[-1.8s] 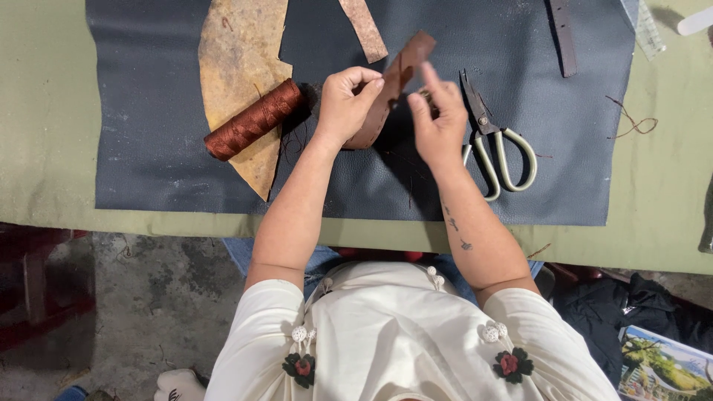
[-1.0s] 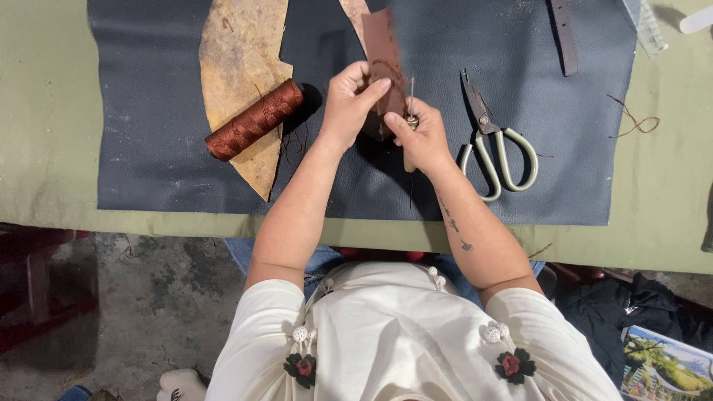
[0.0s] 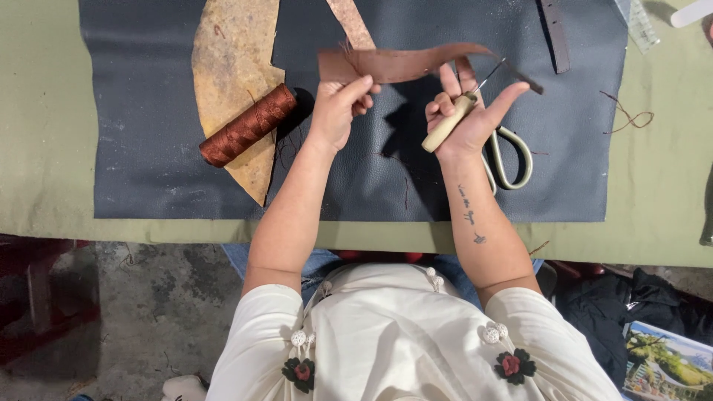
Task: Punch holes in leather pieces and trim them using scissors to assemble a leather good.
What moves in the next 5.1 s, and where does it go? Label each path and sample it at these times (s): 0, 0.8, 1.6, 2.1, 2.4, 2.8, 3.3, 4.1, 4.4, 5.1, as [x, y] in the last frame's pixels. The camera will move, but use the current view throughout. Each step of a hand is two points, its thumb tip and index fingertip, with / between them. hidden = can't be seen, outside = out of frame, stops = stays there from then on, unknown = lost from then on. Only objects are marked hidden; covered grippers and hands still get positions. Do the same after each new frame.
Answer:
brown stitched leather strap: [421, 62] [455, 94] [408, 47] [413, 50] [401, 60] [403, 90] [403, 88] [406, 77] [405, 69] [405, 71]
wooden-handled stitching awl: [459, 109] [429, 133] [387, 137] [396, 120] [377, 122] [377, 123] [380, 121] [385, 120] [383, 115] [376, 113]
left hand: [370, 79]/[372, 88] [405, 106]/[411, 84] [358, 71]/[352, 75] [346, 74]/[343, 69] [333, 68]/[338, 79] [340, 74]/[344, 87] [350, 79]/[357, 80] [359, 81]/[363, 88] [361, 83]/[366, 77] [363, 77]/[365, 70]
right hand: [526, 92]/[458, 54] [431, 85]/[421, 81] [381, 140]/[373, 124] [381, 119]/[381, 89] [371, 127]/[369, 97] [368, 127]/[368, 99] [372, 128]/[374, 98] [376, 124]/[378, 94] [377, 117]/[375, 89] [372, 118]/[366, 90]

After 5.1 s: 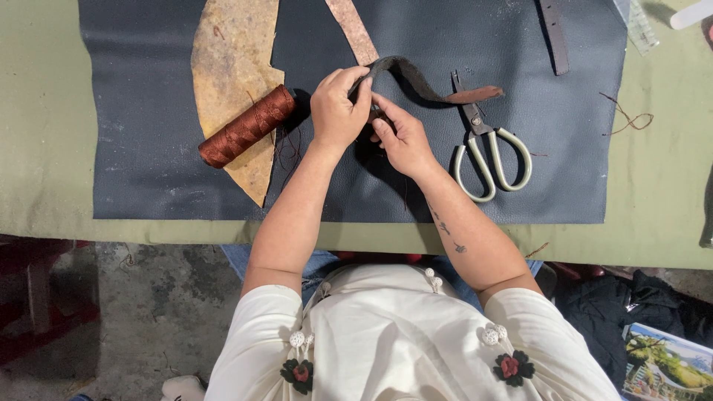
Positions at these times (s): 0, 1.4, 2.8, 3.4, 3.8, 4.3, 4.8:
brown stitched leather strap: [408, 72] [411, 72] [424, 63] [418, 68] stops
wooden-handled stitching awl: [379, 115] [389, 118] [399, 108] [395, 114] stops
left hand: [366, 79]/[368, 72] [367, 85]/[376, 60] [351, 64]/[357, 69] [374, 82]/[378, 66] [371, 82]/[374, 77] [361, 70]/[366, 73] [371, 86]/[381, 66]
right hand: [374, 120]/[369, 91] [379, 117]/[378, 92] [391, 110]/[392, 86] [385, 114]/[383, 90] [383, 116]/[380, 92] stops

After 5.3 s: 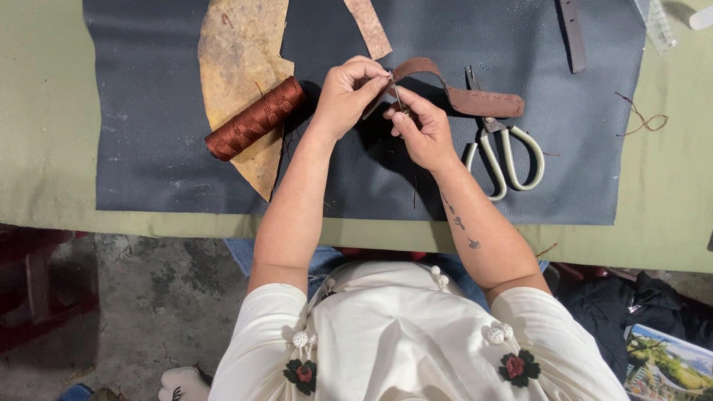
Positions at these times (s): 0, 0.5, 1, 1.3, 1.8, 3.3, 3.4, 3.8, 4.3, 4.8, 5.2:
left hand: [387, 78]/[390, 81] [371, 65]/[376, 71] [379, 77]/[377, 87] [373, 81]/[372, 92] [356, 72]/[370, 62] [388, 84]/[393, 78] [383, 73]/[396, 74] [386, 79]/[388, 57] [382, 73]/[387, 72] [382, 76]/[386, 76] [345, 59]/[353, 46]
right hand: [395, 114]/[391, 87] [387, 115]/[386, 88] [395, 111]/[394, 83] [397, 109]/[400, 83] [398, 106]/[399, 78] [397, 110]/[398, 82] [399, 107]/[400, 79] [397, 107]/[396, 80] [400, 107]/[398, 80] [404, 106]/[407, 79] [403, 105]/[405, 80]

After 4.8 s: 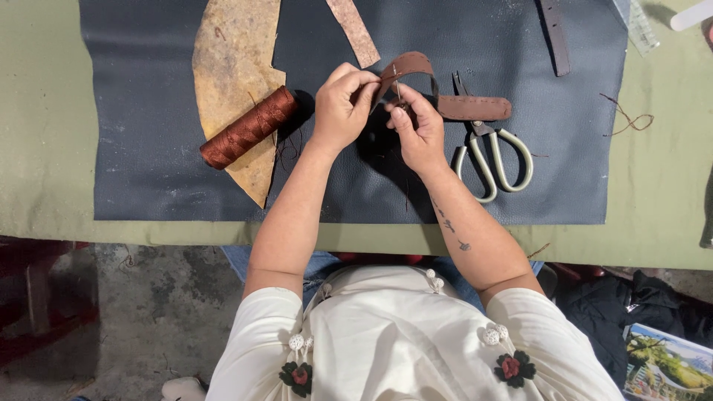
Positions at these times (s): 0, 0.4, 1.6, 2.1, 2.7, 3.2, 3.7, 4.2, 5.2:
brown stitched leather strap: [426, 63] [422, 67] [424, 73] [419, 74] [416, 79] stops
wooden-handled stitching awl: [401, 106] [403, 109] [392, 113] stops
left hand: [373, 82]/[378, 82] [337, 66]/[344, 54] [369, 78]/[374, 81] [359, 76]/[376, 66] [375, 78]/[377, 79] [356, 77]/[376, 73] [369, 72]/[373, 73] [369, 79]/[378, 75] [375, 88]/[379, 85]
right hand: [396, 110]/[398, 85] [396, 110]/[397, 85] [384, 116]/[381, 94] [385, 115]/[385, 92] [381, 117]/[379, 94] [380, 117]/[379, 94] [382, 117]/[381, 94] [386, 117]/[387, 91] [386, 121]/[383, 96]

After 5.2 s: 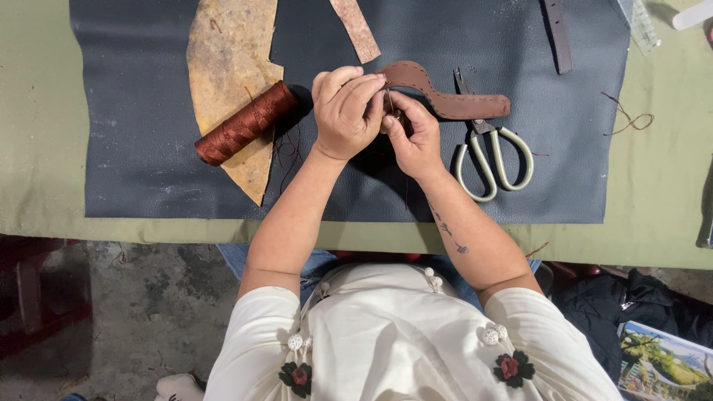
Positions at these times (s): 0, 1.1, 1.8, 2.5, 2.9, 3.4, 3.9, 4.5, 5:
brown stitched leather strap: [421, 79] [427, 90] [412, 83] [412, 81] [413, 77] [419, 61] [424, 72] [427, 63] [418, 95]
wooden-handled stitching awl: [396, 114] [398, 118] [391, 119] [390, 125] [391, 122] [395, 114] [401, 109] [416, 113] [421, 136]
left hand: [377, 85]/[381, 82] [379, 95]/[385, 86] [362, 73]/[365, 83] [362, 73]/[366, 77] [364, 77]/[363, 91] [367, 76]/[371, 90] [377, 85]/[375, 99] [374, 85]/[397, 82] [392, 99]/[398, 89]
right hand: [387, 118]/[384, 93] [388, 121]/[384, 98] [380, 122]/[378, 92] [385, 124]/[374, 97] [386, 125]/[377, 100] [387, 113]/[381, 101] [394, 110]/[389, 99] [379, 122]/[404, 77] [407, 99]/[413, 97]

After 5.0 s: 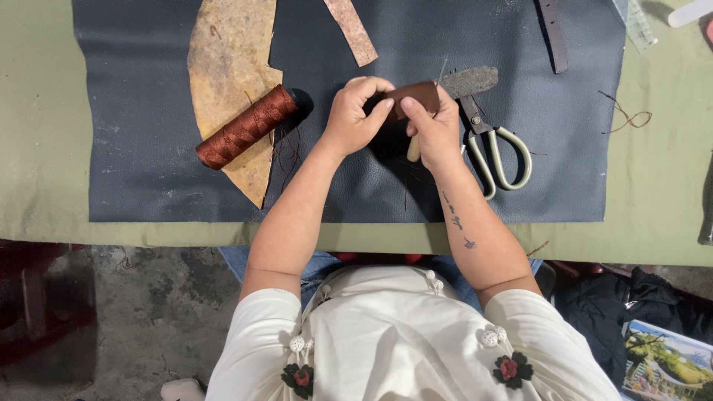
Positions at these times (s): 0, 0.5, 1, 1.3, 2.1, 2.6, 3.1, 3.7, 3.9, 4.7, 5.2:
brown stitched leather strap: [414, 96] [392, 91] [393, 95] [388, 90] [352, 79] [356, 83] [355, 85] [360, 83] [366, 85] [377, 90] [385, 89]
wooden-handled stitching awl: [419, 136] [422, 123] [418, 111] [409, 109] [377, 119] [379, 117] [377, 118] [373, 119] [372, 118] [370, 116] [376, 118]
left hand: [389, 100]/[395, 90] [377, 97]/[367, 93] [372, 94]/[375, 83] [368, 92]/[369, 91] [338, 70]/[351, 67] [343, 75]/[358, 68] [342, 78]/[356, 73] [354, 81]/[360, 69] [357, 83]/[362, 75] [362, 83]/[359, 82] [370, 84]/[372, 87]
right hand: [404, 99]/[410, 98] [406, 93]/[408, 92] [394, 99]/[400, 98] [384, 109]/[405, 75] [371, 124]/[365, 98] [373, 122]/[367, 97] [371, 123]/[365, 99] [368, 123]/[363, 98] [368, 123]/[363, 96] [371, 120]/[362, 98] [373, 115]/[367, 92]

